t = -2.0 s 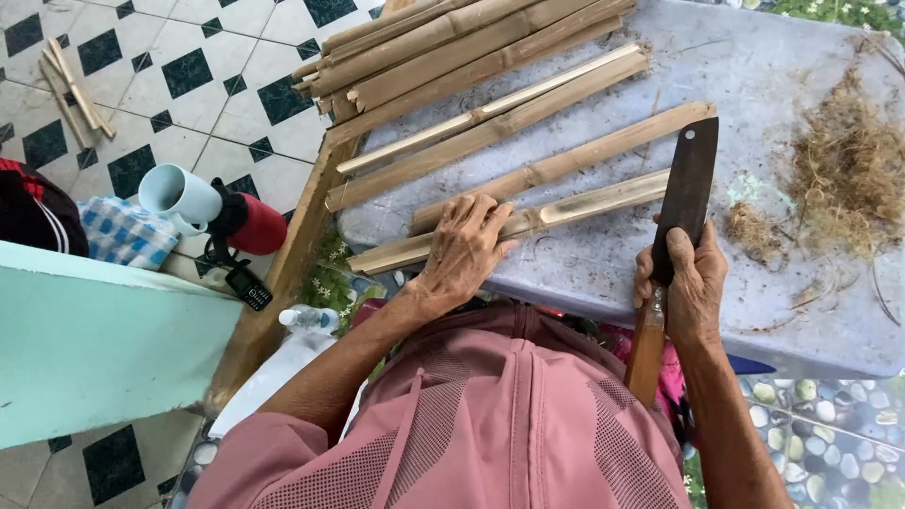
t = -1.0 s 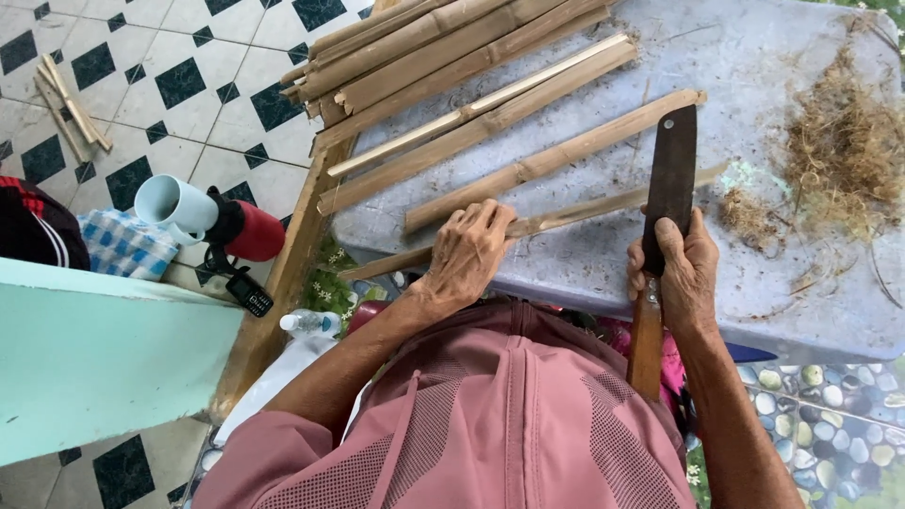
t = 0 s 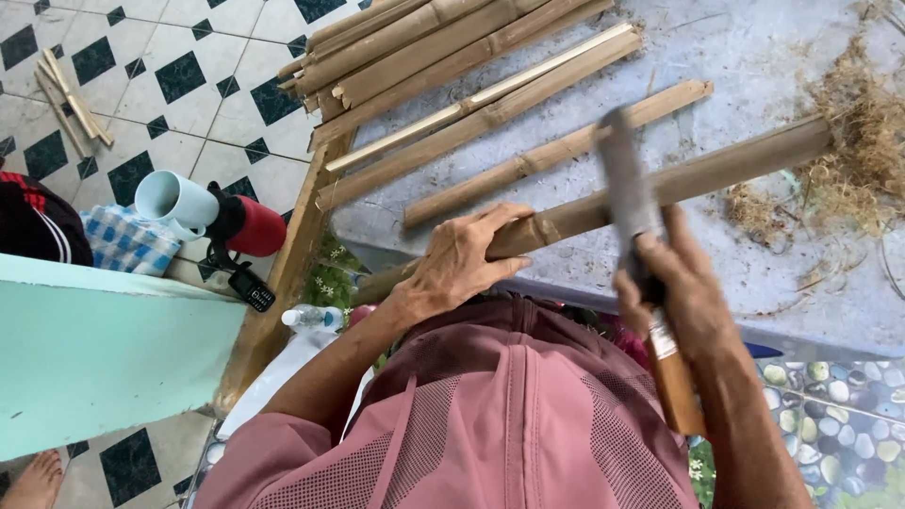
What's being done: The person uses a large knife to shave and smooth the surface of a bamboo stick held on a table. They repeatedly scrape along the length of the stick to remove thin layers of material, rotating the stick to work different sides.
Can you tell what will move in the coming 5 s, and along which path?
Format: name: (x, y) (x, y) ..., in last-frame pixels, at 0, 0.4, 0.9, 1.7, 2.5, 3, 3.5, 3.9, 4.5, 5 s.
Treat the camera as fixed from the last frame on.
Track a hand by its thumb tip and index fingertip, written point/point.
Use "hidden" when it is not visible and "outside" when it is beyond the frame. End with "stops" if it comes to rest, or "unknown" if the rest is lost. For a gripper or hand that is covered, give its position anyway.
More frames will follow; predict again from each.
large knife with wooden handle: (646, 269) (591, 293) (588, 296) (592, 293) (620, 280) (685, 264) (833, 246) (610, 304) (684, 276) (681, 276)
long split bamboo stick: (580, 216) (603, 209) (601, 214) (587, 216) (570, 233) (554, 230) (538, 222) (563, 219) (543, 216) (543, 209)
left hand: (528, 261)/(535, 211) (535, 257)/(534, 233) (536, 263)/(542, 241) (516, 260)/(530, 223) (501, 260)/(529, 232) (495, 267)/(515, 228) (504, 259)/(510, 210) (523, 247)/(527, 217) (519, 232)/(516, 209) (510, 219)/(523, 203)
right hand: (647, 239)/(654, 190) (579, 272)/(570, 208) (575, 268)/(563, 209) (577, 279)/(560, 275) (614, 261)/(587, 251) (682, 235)/(660, 242) (838, 222)/(821, 241) (593, 272)/(589, 250) (681, 235)/(674, 238) (681, 242)/(686, 202)

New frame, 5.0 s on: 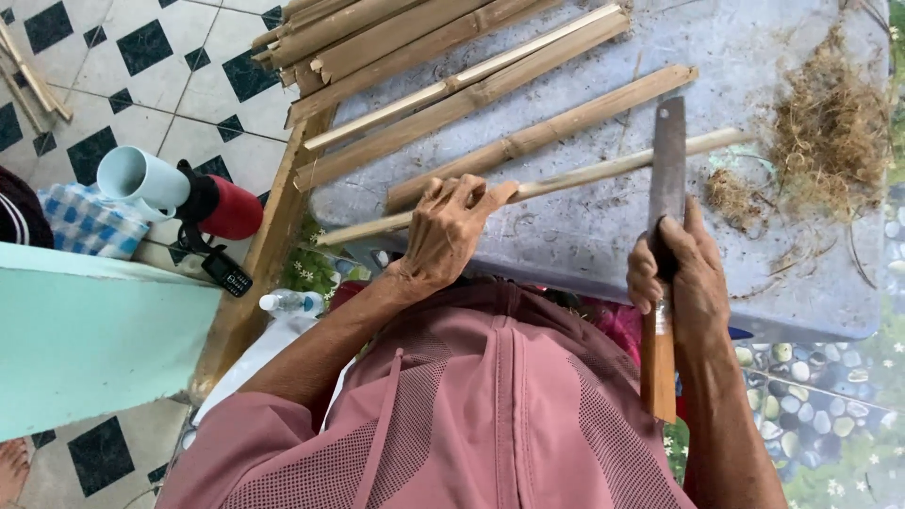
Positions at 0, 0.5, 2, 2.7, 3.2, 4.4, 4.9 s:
large knife with wooden handle: (663, 257) (622, 269) (685, 260) (714, 249) (663, 261) (599, 303) (684, 258)
long split bamboo stick: (529, 189) (531, 210) (524, 213) (526, 215) (530, 207) (419, 167) (570, 237)
left hand: (495, 199)/(509, 182) (499, 220)/(510, 194) (501, 242)/(507, 204) (504, 239)/(508, 200) (507, 234)/(511, 194) (435, 176)/(464, 159) (492, 220)/(555, 219)
right hand: (665, 224)/(669, 184) (625, 236)/(636, 191) (683, 222)/(686, 183) (717, 214)/(718, 188) (657, 230)/(660, 183) (591, 274)/(602, 214) (691, 226)/(689, 214)

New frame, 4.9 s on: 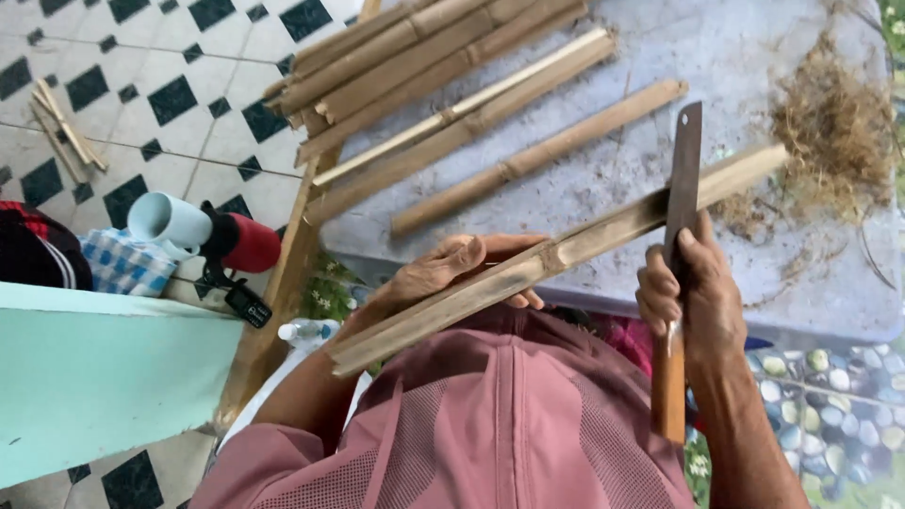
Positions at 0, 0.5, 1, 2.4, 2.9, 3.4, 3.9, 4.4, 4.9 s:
large knife with wooden handle: (676, 269) (678, 263) (626, 291) (680, 274) (738, 265) (734, 267) (734, 266) (852, 291) (626, 253)
long split bamboo stick: (559, 254) (576, 242) (566, 230) (559, 226) (551, 230) (549, 230) (538, 227) (442, 194) (494, 159)
left hand: (479, 243)/(545, 237) (502, 270)/(515, 264) (514, 267)/(500, 242) (498, 265)/(489, 228) (493, 267)/(486, 232) (492, 267)/(486, 227) (476, 262)/(473, 227) (392, 232)/(384, 203) (473, 193)/(463, 170)
right hand: (679, 237)/(677, 225) (681, 231)/(684, 226) (621, 260)/(628, 208) (677, 236)/(668, 215) (738, 227)/(741, 195) (734, 222)/(749, 194) (728, 228)/(733, 195) (875, 236)/(851, 286) (615, 220)/(610, 190)

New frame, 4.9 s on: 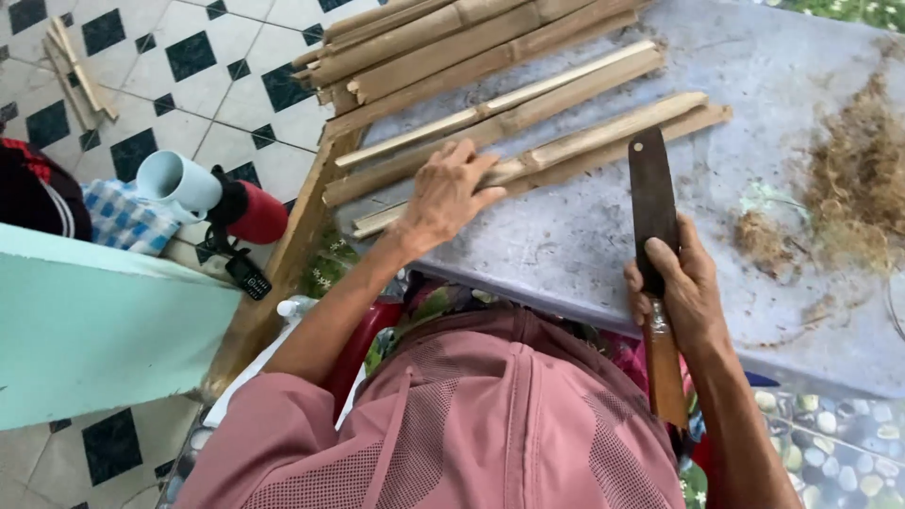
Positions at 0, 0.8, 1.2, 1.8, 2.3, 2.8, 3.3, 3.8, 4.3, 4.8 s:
large knife with wooden handle: (656, 279) (657, 273) (661, 272) (682, 264) stops
long split bamboo stick: (526, 163) (529, 158) (529, 158) (529, 158) (532, 155) (533, 153) (519, 97) (516, 97) (518, 97) (508, 98)
tan bamboo strip: (573, 168) (573, 168) (573, 168) (573, 168) (576, 161) (580, 161) (569, 132) (559, 102) stops
split bamboo piece with pale inner face: (495, 120) (507, 121) (509, 124) (550, 198) (560, 202) stops
left hand: (502, 194)/(494, 170) (475, 161)/(463, 127) (465, 152)/(467, 135) (509, 214)/(513, 205) (499, 205)/(501, 167) (492, 198)/(502, 160) (468, 118)/(467, 102) (503, 190)/(504, 163) (452, 138)/(460, 135) (442, 143)/(435, 116)
right hand: (651, 243)/(648, 212) (655, 244)/(646, 221) (661, 244)/(651, 223) (697, 236)/(691, 222) (686, 234)/(687, 233) (683, 234)/(689, 240) (682, 234)/(685, 236) stops

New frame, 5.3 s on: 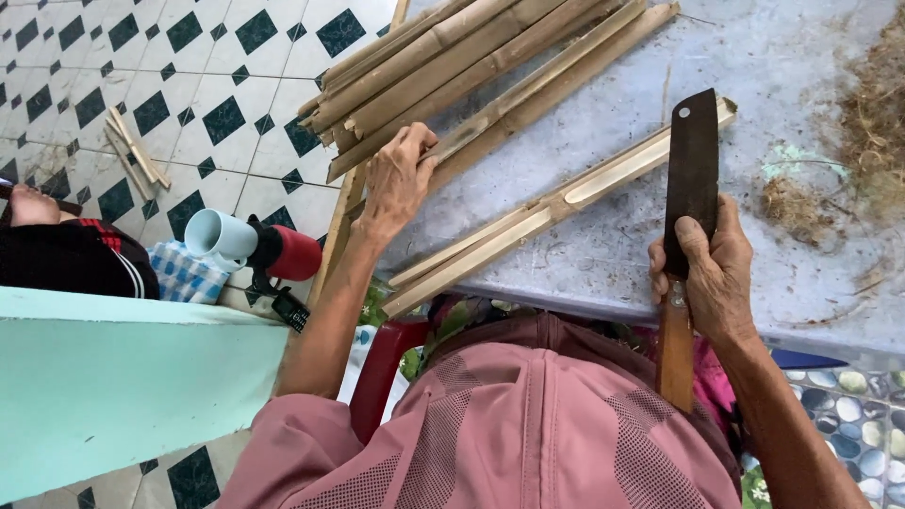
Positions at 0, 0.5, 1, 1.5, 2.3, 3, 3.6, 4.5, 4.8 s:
large knife with wooden handle: (683, 250) (684, 250) (685, 249) (684, 249) (685, 251) (670, 276) (687, 292) (703, 286) (717, 278)
long split bamboo stick: (492, 113) (505, 119) (504, 122) (512, 122) (557, 150) (606, 215) (619, 224) (628, 216) (635, 219)
split bamboo piece with pale inner face: (556, 205) (556, 205) (556, 205) (556, 205) (556, 205) (546, 205) (541, 178) (523, 135) (523, 135)
left hand: (434, 157)/(431, 145) (456, 178)/(443, 160) (471, 165)/(452, 135) (470, 148)/(465, 140) (503, 199)/(508, 184) (527, 215)/(523, 218) (523, 210)/(516, 191) (529, 206)/(531, 193) (550, 216)/(558, 207)
right hand: (682, 218)/(687, 218) (681, 218)/(691, 225) (683, 217)/(689, 219) (683, 217)/(692, 223) (696, 221)/(681, 201) (669, 244)/(678, 189) (680, 255)/(673, 211) (699, 254)/(692, 204) (716, 257)/(716, 205)

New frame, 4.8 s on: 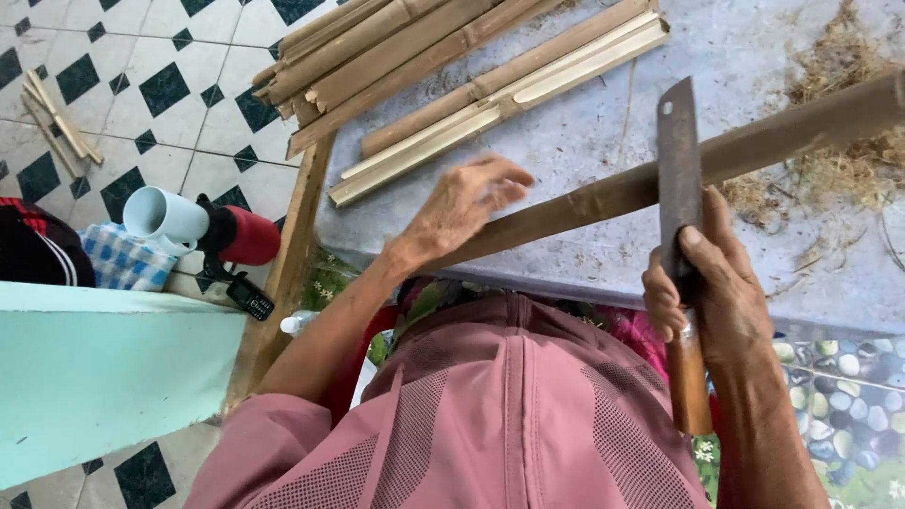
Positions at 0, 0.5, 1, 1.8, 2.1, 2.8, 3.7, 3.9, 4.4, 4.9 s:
large knife with wooden handle: (683, 254) (617, 273) (590, 303) (602, 286) (618, 278) (646, 266) (682, 251) (671, 256) (586, 299) (641, 270)
long split bamboo stick: (608, 198) (597, 184) (538, 220) (531, 233) (534, 233) (531, 232) (519, 232) stops
left hand: (525, 195)/(531, 187) (545, 209)/(557, 203) (527, 251)/(530, 219) (521, 259)/(524, 228) (517, 248)/(523, 222) (509, 248)/(514, 228) (503, 248)/(508, 224) (501, 250)/(507, 228) (512, 251)/(511, 231) (507, 250)/(504, 229)
right hand: (684, 234)/(683, 184) (615, 257)/(617, 187) (571, 275)/(560, 214) (633, 241)/(618, 215) (601, 260)/(581, 250) (642, 235)/(620, 220) (689, 217)/(657, 217) (672, 224)/(652, 226) (565, 271)/(549, 265) (631, 231)/(609, 234)

